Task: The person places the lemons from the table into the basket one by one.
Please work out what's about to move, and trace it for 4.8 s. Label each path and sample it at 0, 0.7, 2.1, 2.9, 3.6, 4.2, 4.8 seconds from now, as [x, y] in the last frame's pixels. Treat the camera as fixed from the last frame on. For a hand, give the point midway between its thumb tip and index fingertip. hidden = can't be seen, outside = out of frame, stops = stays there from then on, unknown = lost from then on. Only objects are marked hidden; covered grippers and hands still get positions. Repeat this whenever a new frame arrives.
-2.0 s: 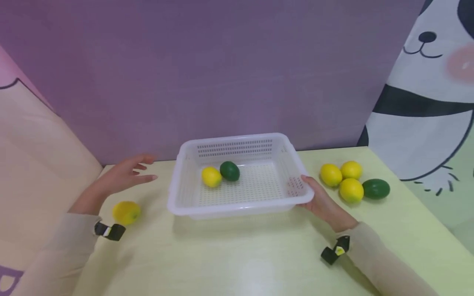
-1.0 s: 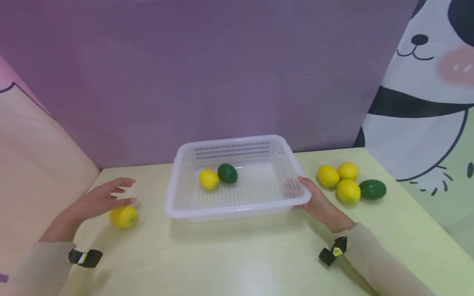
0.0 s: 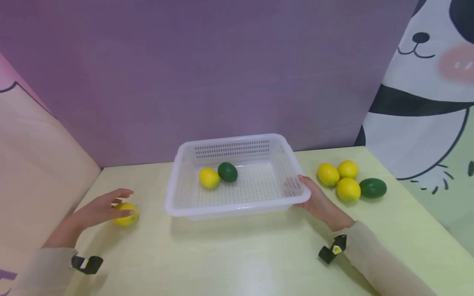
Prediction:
yellow lemon: [126, 215] [126, 215] [126, 214] [134, 193] [156, 172] [181, 154] [201, 148]
left hand: [135, 203] [131, 206] [136, 209] [142, 188] [165, 167] [189, 149] [209, 144]

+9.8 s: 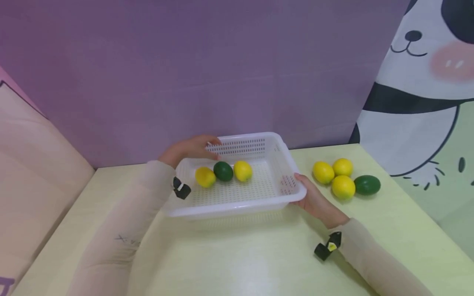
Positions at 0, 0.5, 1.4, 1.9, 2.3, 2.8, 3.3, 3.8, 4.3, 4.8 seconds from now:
left hand: [221, 151] [196, 152] [165, 162] [165, 170] [172, 181] [175, 179] [177, 174] stops
right hand: [289, 171] [290, 171] [290, 171] [290, 171] [290, 171] [290, 172] [290, 171] [291, 169] [297, 168] [313, 163]

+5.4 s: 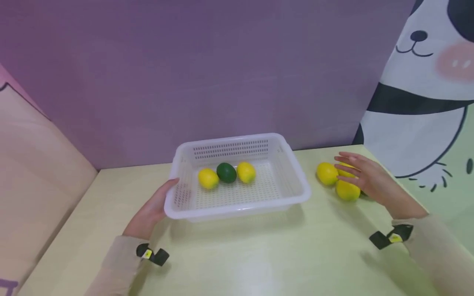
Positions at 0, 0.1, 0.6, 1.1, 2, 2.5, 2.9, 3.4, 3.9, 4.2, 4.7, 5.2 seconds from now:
dark green lemon: [372, 187] [372, 187] [372, 187] [372, 187] [369, 185] [366, 183] [368, 182] [375, 175] [364, 168] [351, 168] [333, 162] [322, 153]
right hand: [344, 156] [349, 156] [370, 160] [369, 170] [362, 186] [360, 187] [363, 185] [369, 178] [357, 170] [344, 169] [326, 164] [314, 158]

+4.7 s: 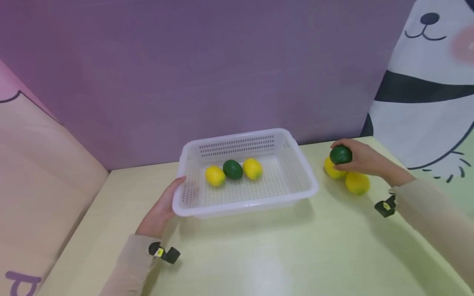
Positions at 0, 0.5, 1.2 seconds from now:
dark green lemon: [341, 155] [328, 147] [297, 135]
right hand: [334, 158] [321, 152] [290, 140]

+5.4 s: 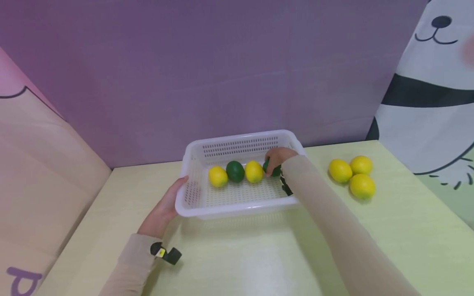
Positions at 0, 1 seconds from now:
right hand: [269, 169] [271, 151]

